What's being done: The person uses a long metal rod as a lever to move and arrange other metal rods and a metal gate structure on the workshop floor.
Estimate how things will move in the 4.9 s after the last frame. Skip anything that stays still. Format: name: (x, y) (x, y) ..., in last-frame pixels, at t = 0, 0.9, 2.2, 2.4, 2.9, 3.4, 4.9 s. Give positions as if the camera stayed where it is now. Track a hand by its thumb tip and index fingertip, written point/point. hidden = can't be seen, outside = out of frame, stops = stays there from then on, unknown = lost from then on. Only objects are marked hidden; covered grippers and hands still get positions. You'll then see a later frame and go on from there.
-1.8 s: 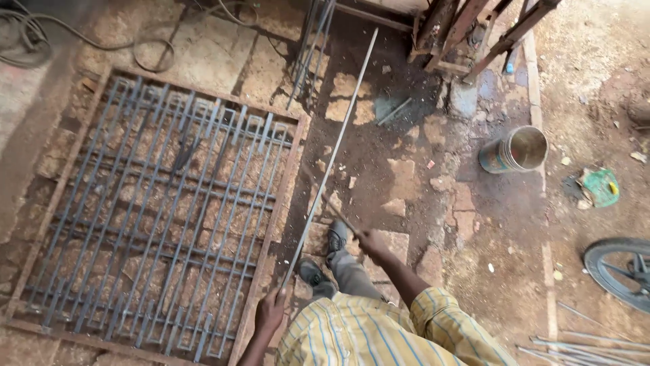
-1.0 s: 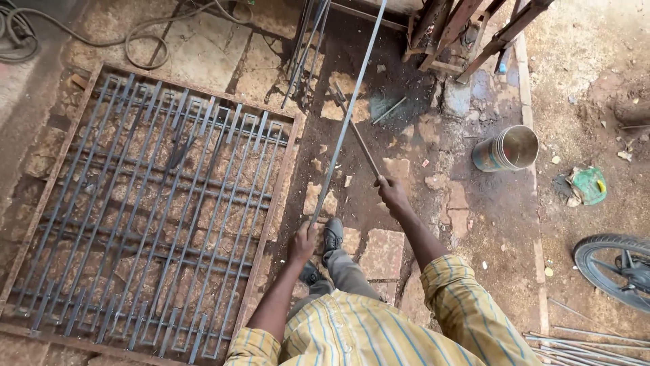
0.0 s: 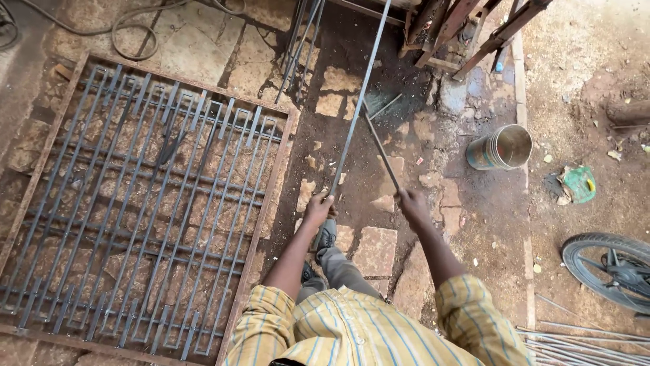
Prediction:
long square steel rod: (361, 100) (343, 163) (344, 109) (340, 101) (366, 84) (362, 89) (330, 108)
forked metal bending lever: (382, 150) (400, 200) (349, 175) (358, 182) (402, 210) (388, 211) (349, 169)
left hand: (332, 196)/(335, 197) (329, 216)/(333, 215) (311, 208)/(316, 222) (314, 210)/(315, 228) (319, 212)/(324, 227) (317, 218)/(318, 238) (303, 183)/(302, 193)
right hand: (400, 190)/(395, 197) (449, 237)/(458, 237) (393, 182)/(396, 169) (416, 190)/(418, 180) (465, 241)/(470, 235) (450, 238)/(448, 226) (357, 234)/(353, 244)

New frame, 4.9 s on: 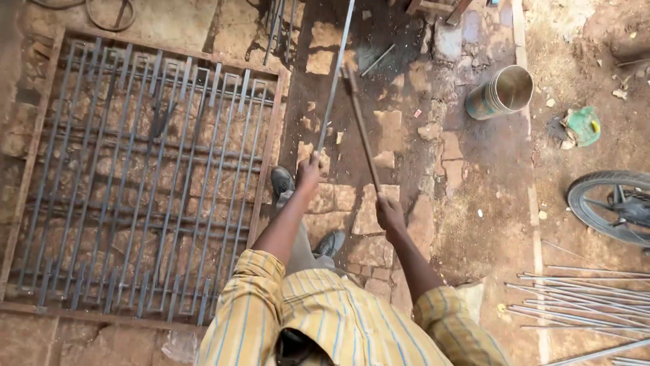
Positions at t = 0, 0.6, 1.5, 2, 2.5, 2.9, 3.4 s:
long square steel rod: (336, 77) (333, 107) (427, 236) (471, 295) hidden hidden hidden
forked metal bending lever: (364, 137) (398, 210) (365, 247) outside (404, 361) (407, 353) hidden
left hand: (319, 159)/(319, 170) (316, 144)/(327, 155) unknown
right hand: (381, 203)/(378, 213) (410, 247)/(408, 265) (373, 278)/(370, 288) outside unknown

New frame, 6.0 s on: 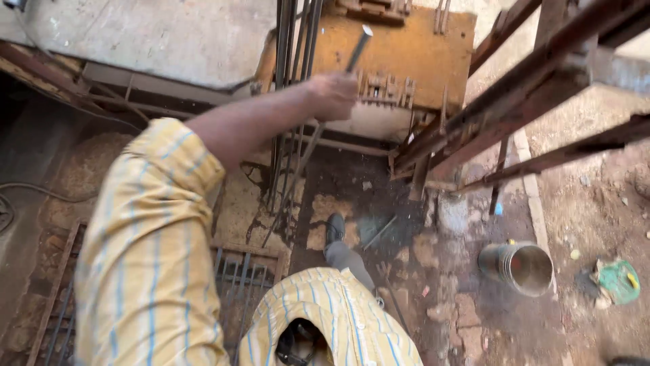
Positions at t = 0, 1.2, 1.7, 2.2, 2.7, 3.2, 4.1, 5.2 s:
forked metal bending lever: (395, 303) (329, 329) (393, 307) (434, 279) (439, 260) (445, 255) (447, 255) (448, 240)
long square steel rod: (315, 137) hidden (354, 318) (405, 289) (408, 282) (422, 281) (416, 268) (421, 261)
right hand: (416, 341)/(421, 359) (351, 350)/(354, 362) (426, 353)/(423, 363) (460, 321)/(456, 332) (462, 296)/(460, 309) (470, 300)/(466, 311) (472, 294)/(470, 304) (475, 280)/(472, 292)

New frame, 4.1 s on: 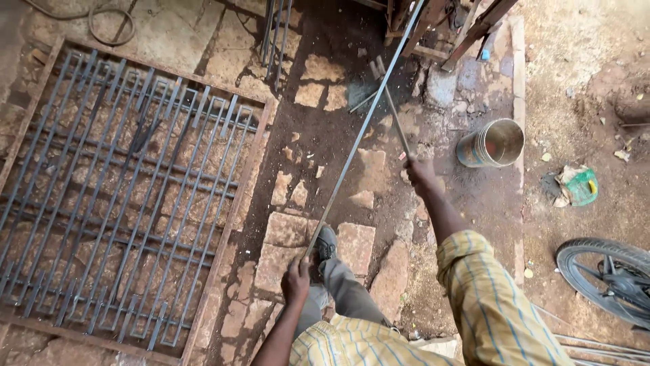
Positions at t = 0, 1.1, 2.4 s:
forked metal bending lever: (394, 114) (398, 92) (400, 81)
long square steel rod: (364, 129) (369, 123) (369, 111)
left hand: (306, 258)/(301, 258) (323, 245)/(324, 251) (316, 225)/(321, 234)
right hand: (410, 156)/(406, 165) (415, 140)/(410, 152) (417, 126)/(416, 137)

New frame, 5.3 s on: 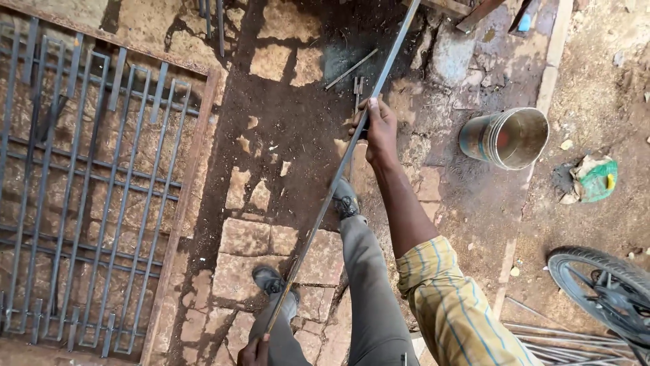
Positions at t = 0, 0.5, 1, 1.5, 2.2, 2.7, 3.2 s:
long square steel rod: (342, 168) (349, 166) (341, 161) (346, 169) (354, 163) (348, 164) (359, 139)
right hand: (374, 100)/(361, 106) (381, 97)/(368, 104) (374, 82)/(362, 88) (386, 87)/(371, 95) (391, 92)/(373, 101) (389, 86)/(372, 103) (422, 25)/(395, 34)

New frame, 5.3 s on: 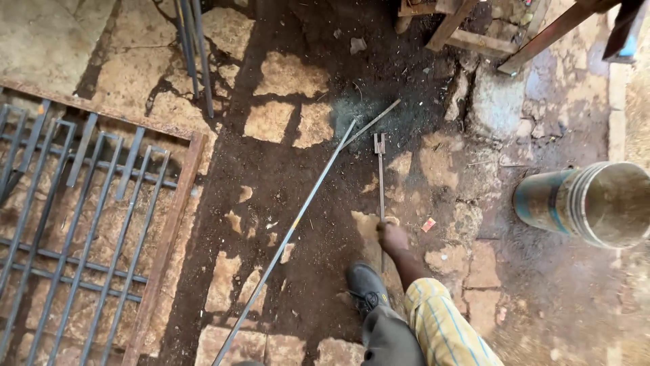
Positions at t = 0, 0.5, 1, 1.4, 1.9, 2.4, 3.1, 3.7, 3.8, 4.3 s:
forked metal bending lever: (382, 198) (365, 269) hidden hidden hidden hidden outside outside outside outside
long square steel rod: hidden hidden hidden (265, 140) (240, 167) (244, 173) (253, 159) (249, 171) (238, 150) (213, 204)
right hand: (382, 229)/(380, 228) (416, 273)/(414, 279) (361, 349)/(359, 362) (338, 251)/(333, 261) (297, 234)/(292, 248) (294, 230)/(290, 245) (303, 212)/(296, 226) (390, 330)/(392, 337) (406, 346)/(397, 345) outside

